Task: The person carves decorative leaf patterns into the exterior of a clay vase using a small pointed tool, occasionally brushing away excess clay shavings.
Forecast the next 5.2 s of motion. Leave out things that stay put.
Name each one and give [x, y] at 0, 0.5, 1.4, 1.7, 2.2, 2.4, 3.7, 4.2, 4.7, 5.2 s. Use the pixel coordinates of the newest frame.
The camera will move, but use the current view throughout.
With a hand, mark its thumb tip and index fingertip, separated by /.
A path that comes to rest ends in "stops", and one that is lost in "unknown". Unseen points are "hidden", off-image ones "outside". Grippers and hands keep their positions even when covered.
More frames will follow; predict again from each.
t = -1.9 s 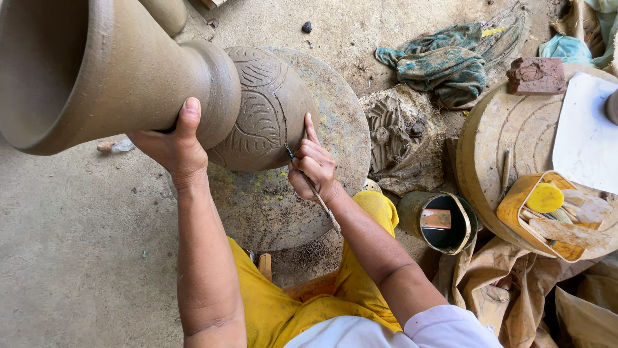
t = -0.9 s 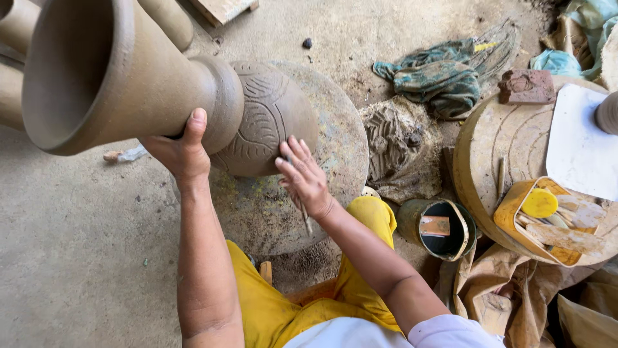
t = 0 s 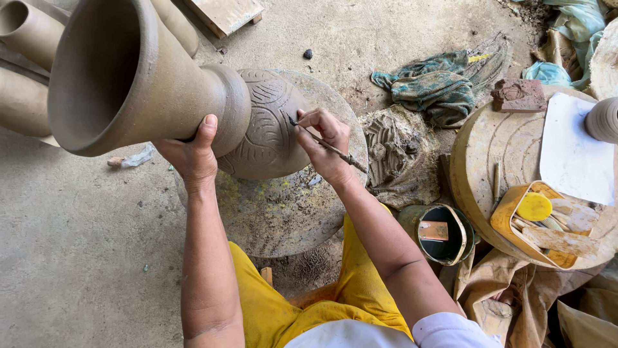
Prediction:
carved clay vase with flared neck: [191, 102] [192, 104] [192, 100] [194, 97] [204, 119] [206, 160] [210, 90] [204, 91] [204, 94] [203, 97]
thin pointed carving tool: [328, 146] [326, 144] [317, 201] [316, 192] [335, 163] [333, 162] [294, 203] [293, 200] [293, 200] [298, 199]
left hand: [211, 119]/[164, 100] [215, 122]/[171, 99] [216, 119]/[168, 97] [219, 118]/[181, 96] [233, 148]/[202, 119] [239, 179]/[209, 157] [240, 103]/[163, 74] [237, 114]/[150, 79] [237, 107]/[176, 78] [235, 107]/[174, 77]
right hand: [298, 122]/[300, 128] [297, 129]/[303, 126] [302, 176]/[306, 181] [303, 176]/[306, 182] [331, 136]/[318, 135] [324, 135]/[313, 131] [271, 183]/[277, 183] [270, 179]/[274, 178] [271, 180]/[273, 180] [279, 180]/[279, 181]

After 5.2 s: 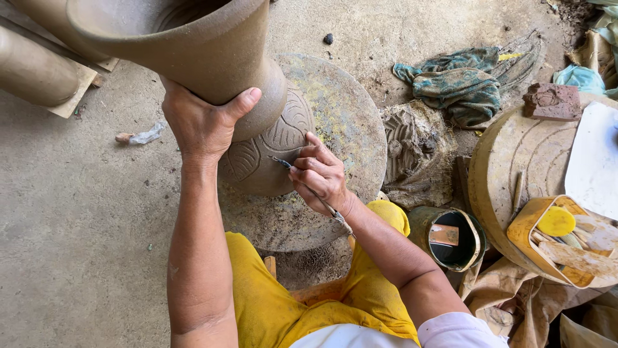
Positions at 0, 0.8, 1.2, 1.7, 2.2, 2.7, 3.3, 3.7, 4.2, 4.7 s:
carved clay vase with flared neck: [222, 77] [222, 79] [224, 79] [224, 81] [222, 80] [220, 80] [223, 83] [226, 85] stops
thin pointed carving tool: [313, 193] [324, 194] [326, 194] [329, 196] [334, 196] [338, 197] [340, 201] [298, 215] [305, 216] [328, 207]
left hand: [256, 91]/[193, 53] [255, 93]/[191, 51] [257, 95]/[197, 52] [255, 99]/[201, 53] [252, 98]/[197, 52] [250, 98]/[195, 50] [252, 100]/[199, 54] [259, 102]/[203, 60] stops
right hand: [294, 172]/[295, 174] [298, 172]/[300, 175] [303, 174]/[303, 176] [305, 174]/[307, 178] [310, 175]/[313, 180] [317, 173]/[321, 182] [317, 176]/[323, 185] [279, 190]/[278, 190] [288, 185]/[292, 195] [310, 180]/[311, 185]

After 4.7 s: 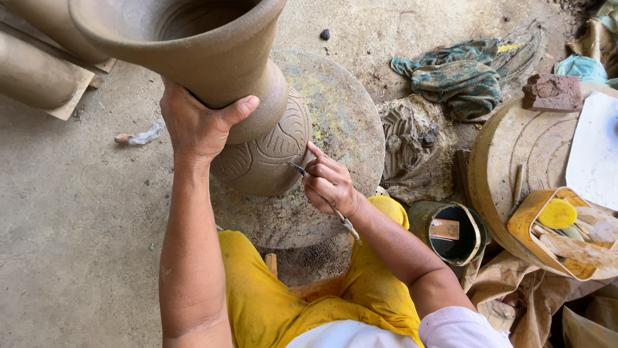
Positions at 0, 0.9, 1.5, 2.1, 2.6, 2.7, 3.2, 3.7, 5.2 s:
carved clay vase with flared neck: [222, 81] [207, 77] [200, 80] [201, 71] [214, 65] stops
thin pointed carving tool: [326, 201] [342, 188] [317, 152] [337, 159] [340, 155] [336, 154] [330, 151] [325, 156] [317, 187]
left hand: [256, 97]/[197, 52] [244, 89]/[175, 50] [232, 108]/[198, 72] [233, 87]/[173, 43] [248, 85]/[168, 46] [245, 81]/[156, 48] [241, 78]/[170, 44] [243, 76]/[172, 42] [243, 75]/[165, 46]
right hand: [307, 175]/[308, 180] [317, 164]/[316, 159] [297, 147]/[311, 109] [316, 136]/[315, 118] [312, 129]/[315, 128] [309, 127]/[312, 127] [302, 123]/[306, 128] [301, 128]/[306, 131] [301, 149]/[305, 157]

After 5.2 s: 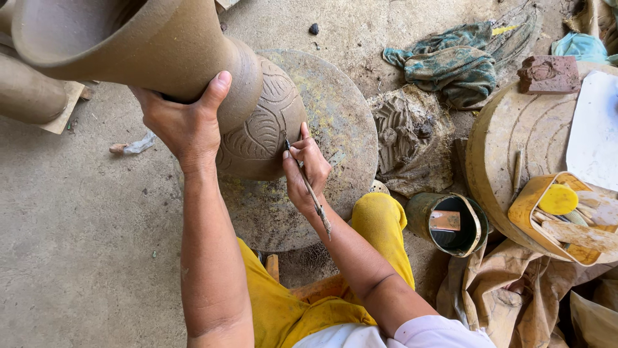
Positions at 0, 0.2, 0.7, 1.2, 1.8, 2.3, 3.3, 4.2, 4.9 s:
thin pointed carving tool: [308, 187] [306, 189] [302, 194] [302, 198] [303, 201] [302, 202] [329, 138] [320, 192] [294, 120]
left hand: [224, 78]/[146, 54] [225, 77]/[144, 55] [219, 72]/[139, 48] [218, 71]/[138, 48] [217, 70]/[138, 49] [218, 70]/[142, 54] [231, 72]/[141, 53] [227, 72]/[137, 54] [238, 81]/[161, 45]
right hand: [290, 149]/[294, 157] [289, 152]/[294, 160] [287, 157]/[291, 165] [287, 160]/[292, 169] [286, 165]/[291, 175] [287, 166]/[290, 175] [297, 119]/[304, 123] [299, 164]/[299, 166] [274, 98]/[279, 70]

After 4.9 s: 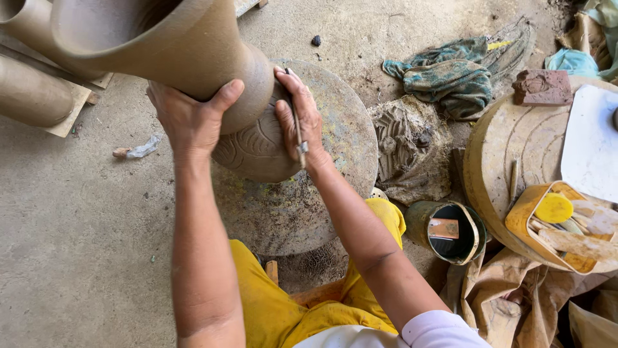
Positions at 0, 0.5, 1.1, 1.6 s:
carved clay vase with flared neck: [207, 73] [228, 60] stops
thin pointed carving tool: [296, 124] [334, 166] [300, 195] [285, 192]
left hand: [242, 85]/[167, 51] [254, 67]/[180, 32] [260, 60]/[183, 33] [263, 60]/[189, 39]
right hand: [277, 102]/[281, 75] [325, 139]/[319, 123] [280, 164]/[283, 166] [270, 161]/[270, 163]

